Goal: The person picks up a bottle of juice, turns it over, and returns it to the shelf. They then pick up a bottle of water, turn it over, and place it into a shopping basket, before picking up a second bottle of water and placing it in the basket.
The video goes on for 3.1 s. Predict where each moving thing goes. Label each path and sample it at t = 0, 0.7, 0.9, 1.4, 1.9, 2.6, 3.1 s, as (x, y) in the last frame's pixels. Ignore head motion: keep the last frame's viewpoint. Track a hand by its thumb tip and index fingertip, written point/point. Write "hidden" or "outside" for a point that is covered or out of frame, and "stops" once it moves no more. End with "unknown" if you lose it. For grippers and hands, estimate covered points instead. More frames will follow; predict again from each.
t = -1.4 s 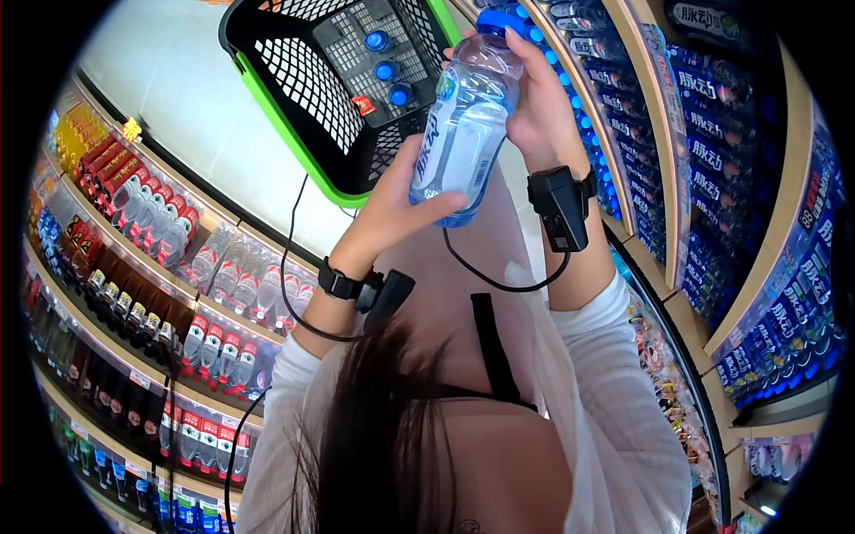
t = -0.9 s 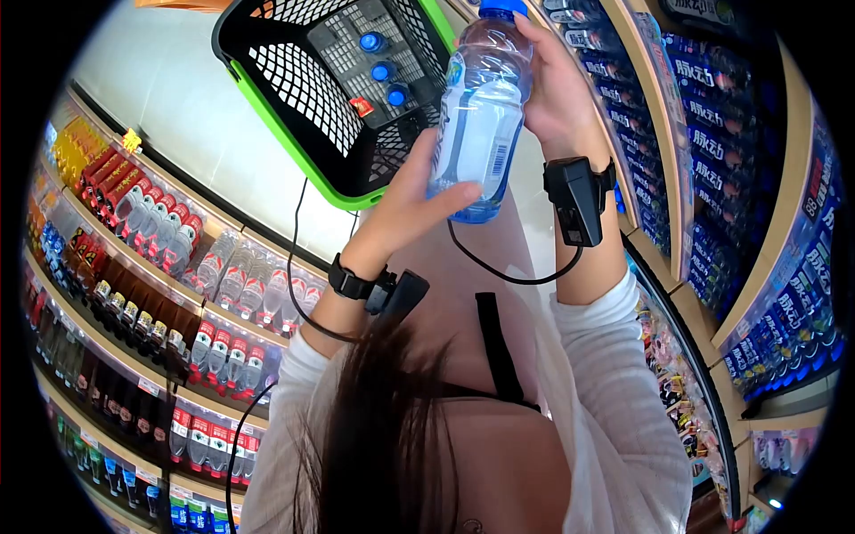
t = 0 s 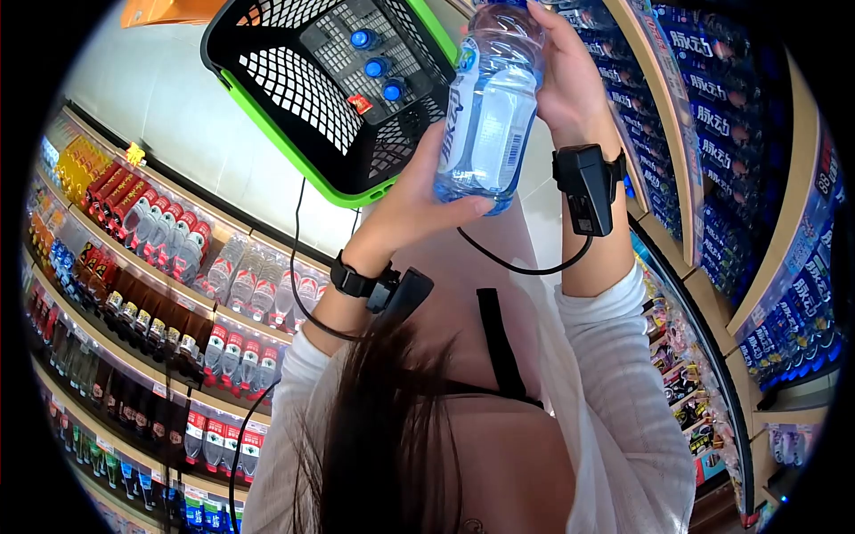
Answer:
blue Mizone drink bottle: (490, 107) (483, 109) (483, 108) (476, 102) (471, 99) (456, 93) (453, 95)
left hand: (492, 203)/(469, 121) (483, 202)/(465, 122) (482, 201)/(465, 122) (468, 189)/(460, 115) (462, 182)/(456, 114) (471, 166)/(422, 98) (468, 147)/(386, 92)
right hand: (535, 9)/(499, 12) (527, 8)/(492, 12) (525, 7)/(491, 11) outside/(475, 1) (510, 1)/(472, 3) (488, 17)/(464, 27) (488, 19)/(469, 32)

